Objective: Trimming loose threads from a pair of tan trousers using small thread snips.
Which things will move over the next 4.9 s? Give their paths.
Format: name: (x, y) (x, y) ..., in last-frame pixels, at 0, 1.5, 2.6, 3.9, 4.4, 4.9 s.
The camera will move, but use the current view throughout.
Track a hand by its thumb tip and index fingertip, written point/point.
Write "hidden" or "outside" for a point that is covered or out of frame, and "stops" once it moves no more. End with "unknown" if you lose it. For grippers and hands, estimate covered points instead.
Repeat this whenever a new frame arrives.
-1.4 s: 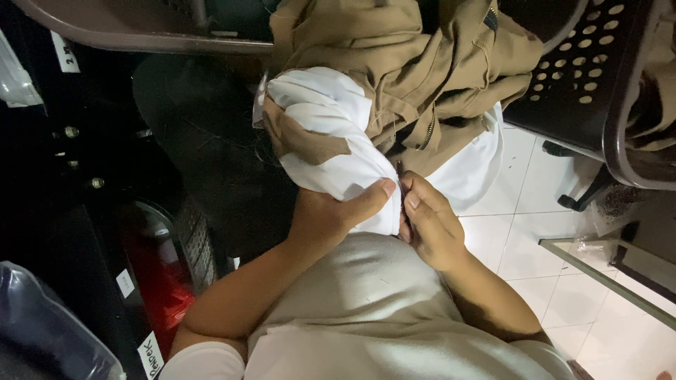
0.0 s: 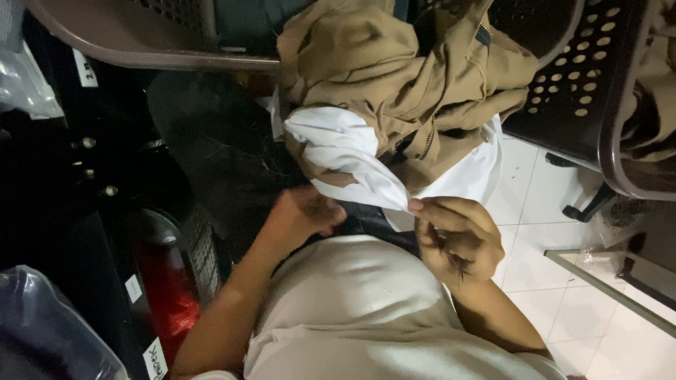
small black thread snips: (456, 256) (423, 177) (440, 176) (432, 179) (440, 177) (433, 184)
left hand: (340, 211)/(340, 204) (341, 180)/(322, 154) (348, 187)/(338, 160) (339, 182)/(344, 173) (345, 172)/(361, 192) (357, 173)/(370, 180)
right hand: (417, 205)/(433, 256) (378, 166)/(409, 183) (392, 168)/(430, 178) (379, 169)/(418, 181) (384, 158)/(420, 176) (384, 157)/(418, 185)

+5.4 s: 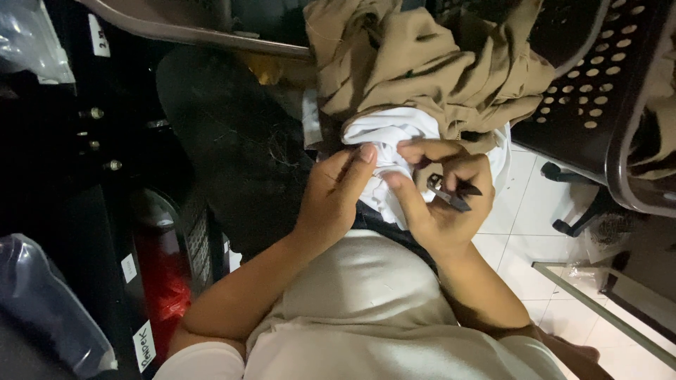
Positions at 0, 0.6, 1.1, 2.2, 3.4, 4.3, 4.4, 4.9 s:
tan trousers with white pocket lining: (414, 103) (412, 102) (419, 101) (423, 103) (424, 98) (432, 102) (433, 99) (429, 97)
small black thread snips: (452, 192) (442, 180) (465, 191) (514, 201) (492, 168) (478, 199) (491, 182) (500, 182)
left hand: (367, 157)/(376, 182) (361, 156)/(376, 166) (364, 151)/(383, 163) (380, 146)/(388, 174) (424, 190)/(410, 159) (378, 152)/(392, 149) (375, 153)/(393, 152) (382, 154)/(398, 156)
right hand: (386, 171)/(442, 191) (392, 155)/(430, 180) (394, 163)/(431, 174) (441, 177)/(483, 203) (420, 160)/(470, 174) (432, 146)/(459, 187) (437, 150)/(465, 184) (429, 145)/(471, 183)

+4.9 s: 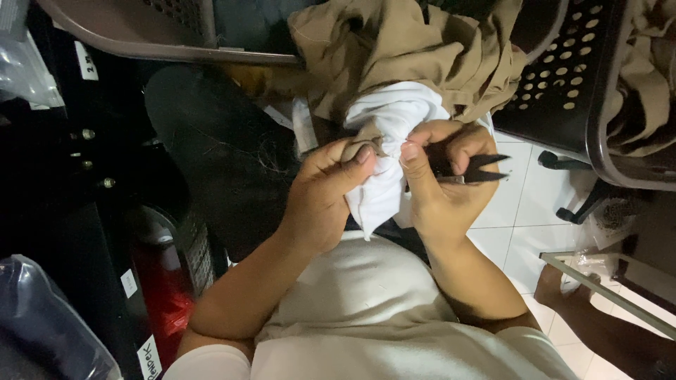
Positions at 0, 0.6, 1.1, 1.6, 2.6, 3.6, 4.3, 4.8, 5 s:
small black thread snips: (475, 171) (459, 203) (416, 185) (417, 177) (415, 173) (429, 174) (418, 172) (450, 189) (440, 178)
left hand: (362, 152)/(379, 153) (383, 185)/(378, 169) (380, 189)/(378, 166) (384, 188)/(382, 162) (387, 184)/(381, 159) (370, 149)/(381, 158) (374, 148)/(386, 158) (379, 143)/(387, 157) (382, 145)/(389, 157)
right hand: (404, 139)/(448, 174) (448, 219)/(454, 181) (403, 185)/(428, 165) (412, 174)/(422, 160) (414, 177)/(430, 156) (408, 180)/(430, 149) (406, 175)/(425, 157) (412, 176)/(436, 160) (412, 153)/(420, 154)

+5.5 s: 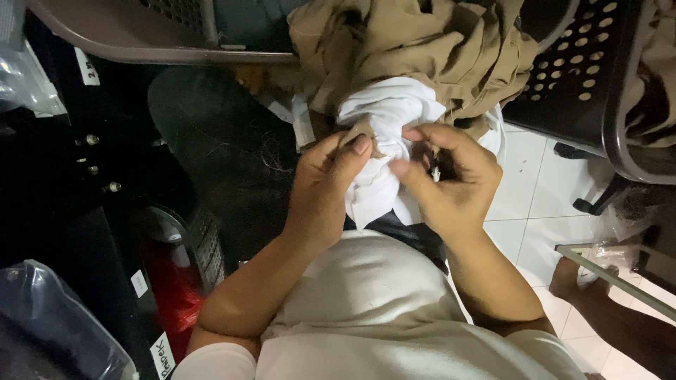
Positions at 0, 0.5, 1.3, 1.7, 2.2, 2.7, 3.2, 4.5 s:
tan trousers with white pocket lining: (401, 91) (404, 89) (400, 91) (401, 90) (406, 89) (408, 85) (409, 81) (428, 84)
small black thread snips: (434, 167) (436, 167) (437, 199) (457, 182) (455, 181) (463, 176) (469, 185) (507, 169)
left hand: (366, 144)/(376, 155) (361, 142)/(374, 149) (370, 172)/(382, 172) (383, 174)/(390, 174) (407, 188)/(396, 175) (410, 197)/(396, 169) (404, 184)/(396, 165) (434, 179)/(410, 164)
right hand: (392, 168)/(416, 137) (402, 156)/(422, 141) (406, 166)/(412, 166) (433, 152)/(430, 175) (426, 174)/(435, 182) (429, 168)/(436, 175) (439, 178)/(445, 194) (474, 160)/(471, 168)

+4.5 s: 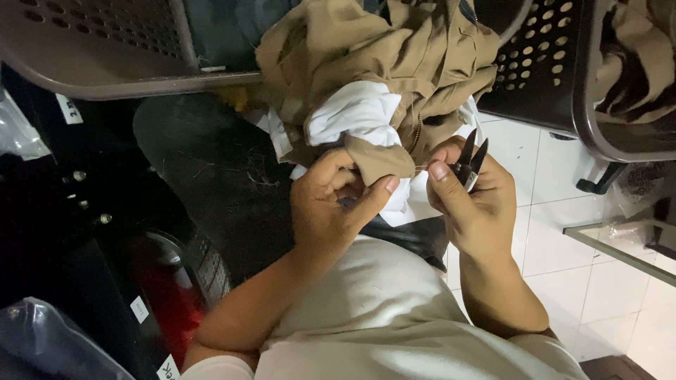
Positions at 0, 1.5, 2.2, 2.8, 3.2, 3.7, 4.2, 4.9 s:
small black thread snips: (467, 167) (410, 197) (413, 196) (411, 195) (413, 193) (415, 187) (412, 185) (408, 184)
left hand: (393, 185)/(371, 171) (383, 181)/(385, 167) (386, 178)/(386, 164) (388, 180)/(388, 163) (388, 181)/(388, 163) (386, 184)/(385, 168) stops
right hand: (433, 161)/(433, 169) (423, 190)/(399, 209) (425, 186)/(401, 207) (424, 183)/(402, 206) (426, 181)/(403, 203) (430, 178)/(407, 204) (420, 175)/(401, 200) (418, 173)/(400, 200)

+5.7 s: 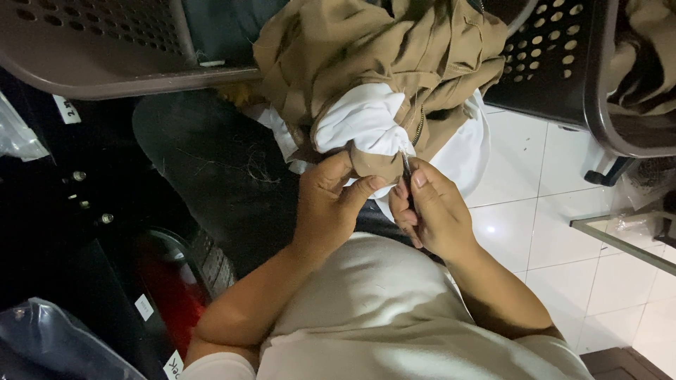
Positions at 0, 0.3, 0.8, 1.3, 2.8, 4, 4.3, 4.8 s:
tan trousers with white pocket lining: (379, 93) (381, 93) (393, 85) (406, 76) (387, 86) stops
small black thread snips: (408, 179) (408, 177) (453, 174) (421, 156) (448, 139) (427, 167) (431, 151) (426, 177)
left hand: (382, 180)/(381, 172) (379, 178)/(381, 173) (365, 171)/(374, 148) (335, 158)/(338, 124) (355, 152)/(343, 135) (361, 160)/(360, 149) (347, 157)/(362, 163) (341, 155)/(361, 162)
right hand: (419, 167)/(401, 198) (418, 165)/(404, 197) (452, 152)/(453, 156) (376, 156)/(431, 155) (380, 126)/(417, 156) (357, 184)/(410, 173) (372, 160)/(416, 162) (372, 162)/(411, 175)

